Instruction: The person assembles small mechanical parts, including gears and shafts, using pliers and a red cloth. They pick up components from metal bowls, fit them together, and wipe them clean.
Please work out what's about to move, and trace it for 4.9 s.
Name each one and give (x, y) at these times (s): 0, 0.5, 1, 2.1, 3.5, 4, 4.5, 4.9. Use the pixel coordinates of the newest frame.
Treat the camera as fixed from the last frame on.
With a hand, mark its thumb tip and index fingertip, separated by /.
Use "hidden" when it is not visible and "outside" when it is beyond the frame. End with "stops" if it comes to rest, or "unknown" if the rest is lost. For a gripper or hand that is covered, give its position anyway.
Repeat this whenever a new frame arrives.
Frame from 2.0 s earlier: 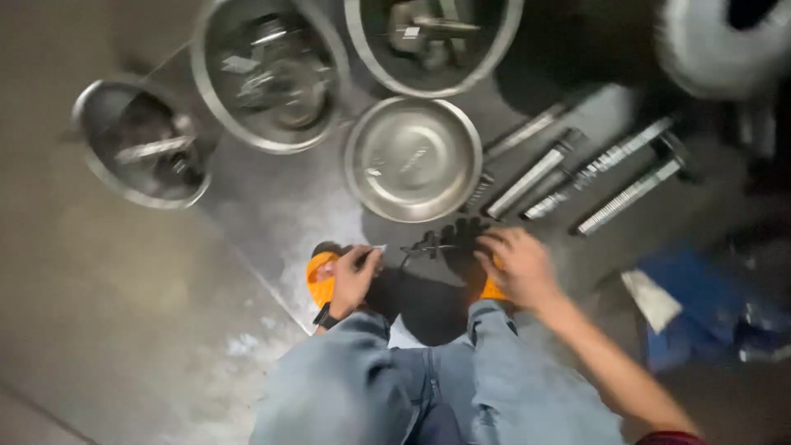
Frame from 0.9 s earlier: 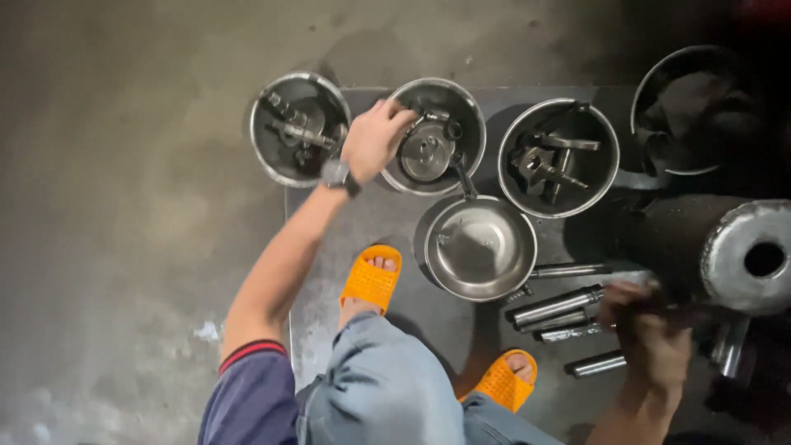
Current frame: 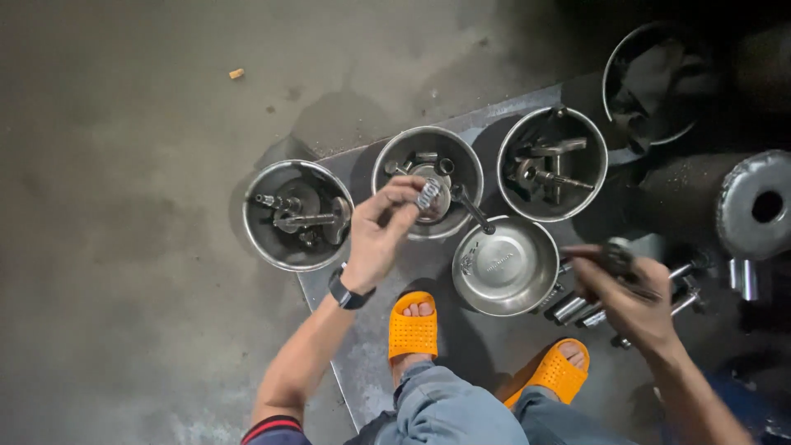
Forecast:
metal pliers: (622, 262) (476, 142) (442, 155) (543, 218) (552, 276) (544, 274) (532, 272) (524, 274)
small needle roller bearing: (428, 194) (408, 239) (407, 256) (447, 274) (439, 268) (449, 276) stops
larger needle roller bearing: hidden hidden hidden (499, 218) (462, 271) (476, 281) stops
left hand: (418, 209)/(423, 200) (415, 255)/(418, 248) (412, 270)/(390, 236) (448, 289)/(436, 257) (471, 292)/(464, 252) (485, 304)/(479, 261) (486, 300)/(480, 264) (486, 297)/(479, 264)
right hand: (577, 264)/(565, 253) (485, 161)/(485, 157) (447, 170)/(451, 173) (505, 238)/(511, 189) (531, 280)/(517, 252) (512, 270)/(502, 257) (504, 282)/(500, 280) (499, 291)/(489, 288)

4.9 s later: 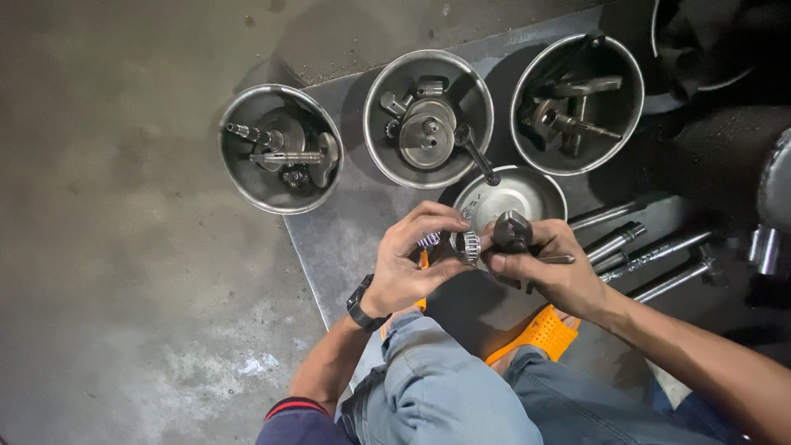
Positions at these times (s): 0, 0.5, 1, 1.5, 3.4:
metal pliers: (519, 240) (515, 237) (512, 233) (510, 231) outside
small needle roller bearing: (429, 239) (432, 239) (431, 241) hidden (486, 270)
larger needle roller bearing: (466, 246) (469, 245) (469, 246) (470, 249) outside
left hand: (472, 263)/(467, 226) (475, 260)/(470, 226) (470, 255)/(469, 229) (467, 250)/(468, 233) (485, 300)/(486, 275)
right hand: (488, 258)/(477, 253) (485, 253)/(482, 256) (485, 250)/(488, 268) (483, 250)/(485, 267) outside

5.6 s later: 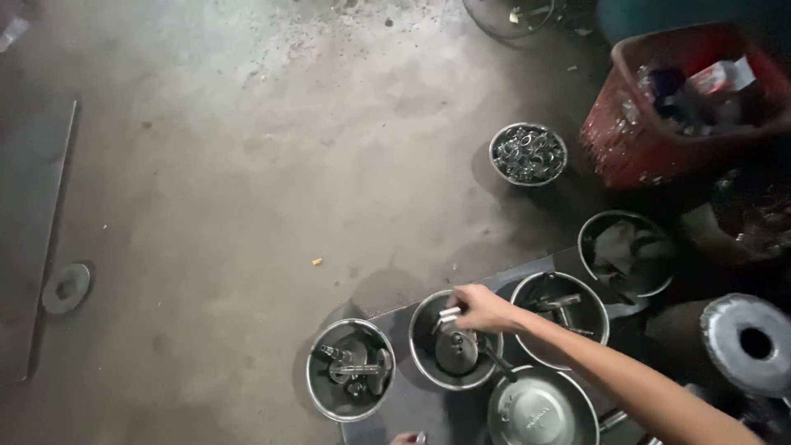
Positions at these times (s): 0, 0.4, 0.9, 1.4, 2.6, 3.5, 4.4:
small needle roller bearing: (420, 438) (525, 405) (583, 436) outside (582, 391) (462, 405) (490, 392)
short steel crank pin: (449, 315) (544, 402) (591, 436) outside (589, 400) (531, 372) (473, 326)
dark steel connecting rod: (497, 358) (497, 358) (492, 374) (487, 393) (573, 407) (471, 441) (501, 422)
left hand: (434, 429)/(429, 422) (533, 420)/(526, 397) (510, 357)/(491, 350) (503, 400)/(486, 374) (580, 397)/(581, 367) (450, 395)/(469, 384) (469, 383)/(488, 370)
right hand: (453, 329)/(450, 314) (549, 419)/(542, 399) outside/(584, 431) outside (589, 405)/(594, 385) (530, 376)/(530, 359) outside

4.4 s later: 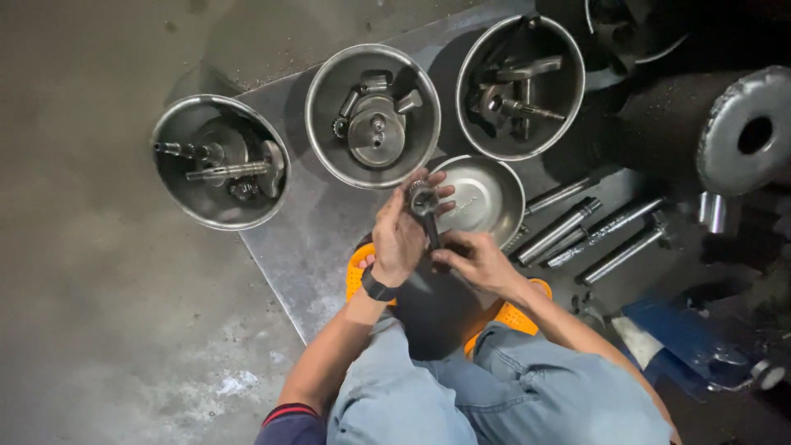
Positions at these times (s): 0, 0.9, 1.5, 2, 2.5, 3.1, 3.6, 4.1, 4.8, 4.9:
metal pliers: (588, 311) (598, 310) (604, 308) (590, 316) (460, 98) (388, 109) (389, 126) (379, 121) stops
small needle roller bearing: (421, 198) (376, 231) (449, 230) (451, 220) (321, 140) (342, 114) (346, 123) (344, 114) stops
dark steel connecting rod: (430, 226) (385, 132) (354, 68) stops
left hand: (396, 189)/(422, 170) (382, 242)/(387, 235) (445, 238)/(446, 236) (448, 227)/(448, 232) (336, 159)/(309, 140) (352, 128)/(332, 91) (340, 123)/(353, 105) (344, 118)/(348, 104) (349, 121)/(352, 104) (351, 120)/(352, 105)
right hand: (429, 256)/(434, 257) (351, 56)/(344, 56) (622, 314)/(645, 301) (592, 313)/(586, 310) (473, 127)/(465, 103) (386, 130)/(378, 106) (385, 146)/(379, 128) (399, 145)/(393, 115) (396, 150)/(391, 123) (403, 149)/(396, 120)

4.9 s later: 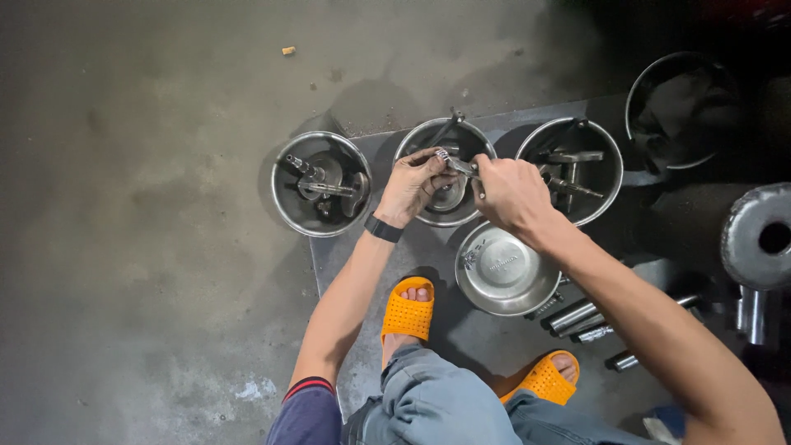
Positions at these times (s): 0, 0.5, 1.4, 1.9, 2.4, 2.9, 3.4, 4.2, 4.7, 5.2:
right hand: (481, 185)/(478, 165) (477, 183)/(471, 164) (479, 189)/(479, 179) (477, 191)/(477, 185) (479, 188)/(487, 195) (481, 186)/(483, 182) (484, 184)/(483, 174) (484, 182)/(486, 178) (478, 187)/(483, 187) (483, 186)/(486, 185)

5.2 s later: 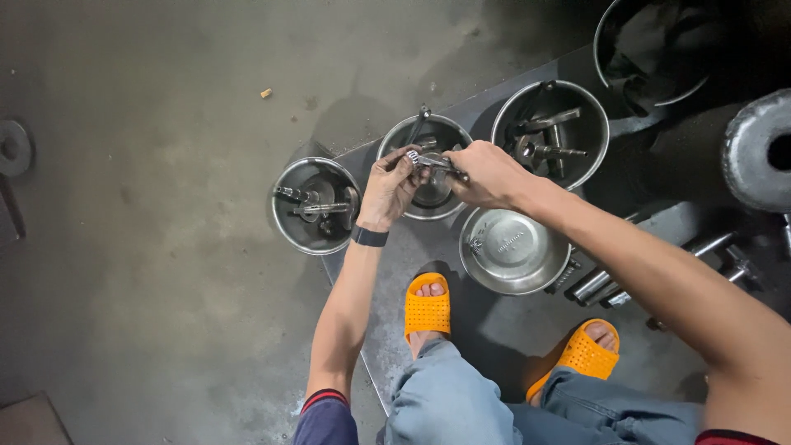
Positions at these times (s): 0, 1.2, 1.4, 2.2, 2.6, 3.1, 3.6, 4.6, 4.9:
metal pliers: (440, 163) (442, 161) (445, 163) (444, 164) (458, 152) (678, 275) (690, 333) (687, 339) (687, 339)
small needle roller bearing: (413, 157) (415, 154) (416, 157) (416, 157) (410, 147) (419, 152) (416, 154) (411, 159) (452, 207)
left hand: (415, 159)/(418, 150) (417, 157)/(419, 149) (420, 160)/(422, 150) (417, 161)/(419, 152) (412, 149)/(414, 136) (422, 149)/(420, 147) (416, 150)/(416, 151) (407, 178)/(403, 149) (450, 223)/(448, 211)
right hand: (452, 176)/(456, 174) (459, 173)/(461, 167) (456, 177)/(460, 172) (454, 178)/(458, 173) (480, 173)/(475, 148) (659, 282)/(658, 290) (667, 340)/(701, 344) (604, 270)/(613, 261) (594, 250)/(610, 268)

